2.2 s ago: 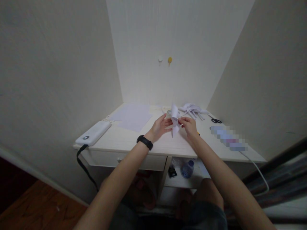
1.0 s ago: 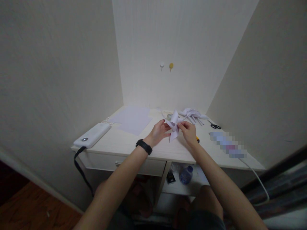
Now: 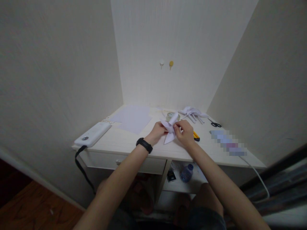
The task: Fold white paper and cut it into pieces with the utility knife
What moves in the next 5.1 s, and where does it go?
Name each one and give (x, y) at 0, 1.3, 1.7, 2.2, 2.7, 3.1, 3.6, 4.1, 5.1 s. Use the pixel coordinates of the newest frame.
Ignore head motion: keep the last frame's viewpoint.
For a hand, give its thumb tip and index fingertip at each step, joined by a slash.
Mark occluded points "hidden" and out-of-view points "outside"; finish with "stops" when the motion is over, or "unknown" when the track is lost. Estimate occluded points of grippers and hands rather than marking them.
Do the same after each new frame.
white paper pinwheel: (170, 128) (169, 127) (169, 126) (170, 126) (170, 127) (183, 117) (190, 114) (183, 115) (181, 116)
left hand: (172, 129)/(172, 126) (172, 126)/(171, 127) (173, 125)/(174, 126) (174, 125)/(174, 126) (171, 126)/(172, 127) (179, 116)/(179, 118) (182, 110)/(183, 110) (178, 122)/(183, 118) (180, 122)/(180, 121)
right hand: (175, 125)/(175, 128) (173, 126)/(172, 128) (173, 126)/(172, 128) (173, 126)/(172, 127) (174, 126)/(173, 128) (181, 120)/(182, 121) (188, 118)/(189, 116) (184, 117)/(185, 120) (182, 118)/(182, 123)

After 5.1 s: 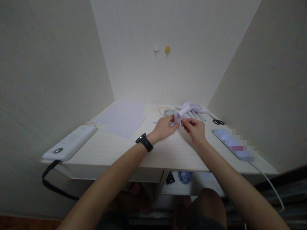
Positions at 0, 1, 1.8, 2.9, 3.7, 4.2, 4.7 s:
white paper pinwheel: (180, 116) (178, 120) (180, 124) (189, 119) (202, 121) (198, 124) (191, 128)
rolled white paper stick: (156, 123) (156, 123) (156, 123) (156, 123) (156, 123) (153, 126) (175, 125)
left hand: (179, 123)/(179, 121) (179, 124)/(179, 123) (180, 126)/(179, 124) (171, 123)/(173, 123) (173, 125)/(172, 127) (179, 123)/(179, 119) (184, 125)/(186, 123)
right hand: (182, 119)/(182, 124) (181, 122)/(185, 115) (183, 129)/(182, 121) (192, 120)/(194, 118) (204, 120)/(202, 120) (200, 124)/(200, 123) (194, 129)/(192, 125)

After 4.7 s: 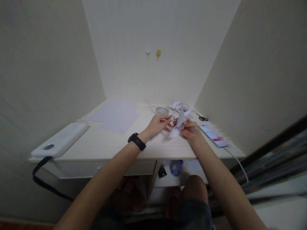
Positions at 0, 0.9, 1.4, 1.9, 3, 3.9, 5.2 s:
white paper pinwheel: (179, 123) (181, 123) (176, 124) (173, 125) (169, 126) (170, 125) (175, 117)
rolled white paper stick: (166, 121) (165, 123) (156, 133) (154, 135) hidden (162, 130) (161, 132)
left hand: (173, 121)/(175, 119) (176, 125)/(178, 120) (174, 126)/(175, 124) (169, 127)/(173, 126) (167, 127)/(169, 126) (168, 126)/(171, 126) (169, 127)/(168, 126)
right hand: (182, 124)/(180, 120) (180, 127)/(179, 121) (177, 127)/(175, 122) (176, 125)/(174, 121) (173, 128)/(171, 123) (172, 126)/(173, 123) (177, 115)/(176, 116)

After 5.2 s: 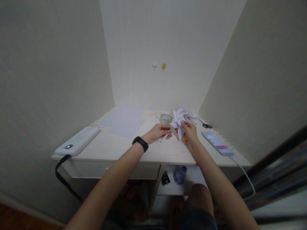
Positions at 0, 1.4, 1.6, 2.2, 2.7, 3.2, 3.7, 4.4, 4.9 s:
white paper pinwheel: (178, 123) (173, 114) (175, 115) (170, 111) (167, 110) (184, 108) (182, 112) stops
rolled white paper stick: (165, 137) (166, 132) (167, 132) (167, 130) (168, 127) (185, 119) (183, 118) hidden hidden
left hand: (173, 132)/(172, 131) (171, 129)/(171, 124) (170, 129)/(171, 125) (169, 126)/(168, 123) (171, 126)/(169, 122) (166, 130)/(167, 128) (166, 134)/(168, 133) (167, 136)/(169, 135) (166, 135)/(166, 134)
right hand: (180, 121)/(179, 122) (192, 116)/(197, 111) (190, 119)/(190, 119) (180, 127)/(180, 132) (167, 133)/(166, 136) (185, 122)/(185, 124) (183, 122)/(184, 122) (188, 113)/(188, 119) (172, 117)/(173, 124)

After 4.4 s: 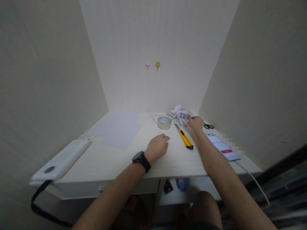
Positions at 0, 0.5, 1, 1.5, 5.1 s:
white paper sheet: (120, 131) (120, 131) (120, 131) (120, 131) (159, 150)
left hand: (167, 143)/(168, 141) (165, 142)/(166, 141) (138, 145)/(133, 141) (133, 147)/(129, 146) (143, 154)/(145, 155)
right hand: (187, 114)/(188, 121) (171, 121)/(173, 129) (162, 140)/(165, 142) (163, 140)/(167, 142) outside

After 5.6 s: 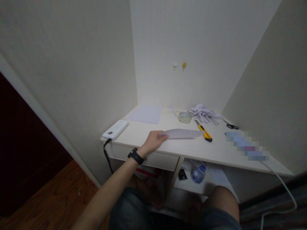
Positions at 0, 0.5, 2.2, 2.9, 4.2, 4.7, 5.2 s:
white paper sheet: (180, 134) (176, 122) (169, 108) (177, 118) (174, 118) (177, 116) (179, 118)
left hand: (168, 136)/(167, 137) (162, 125)/(162, 125) (165, 109)/(165, 108) (171, 111)/(170, 111) (164, 110)/(162, 112) (166, 109)/(165, 111) (168, 109)/(168, 112)

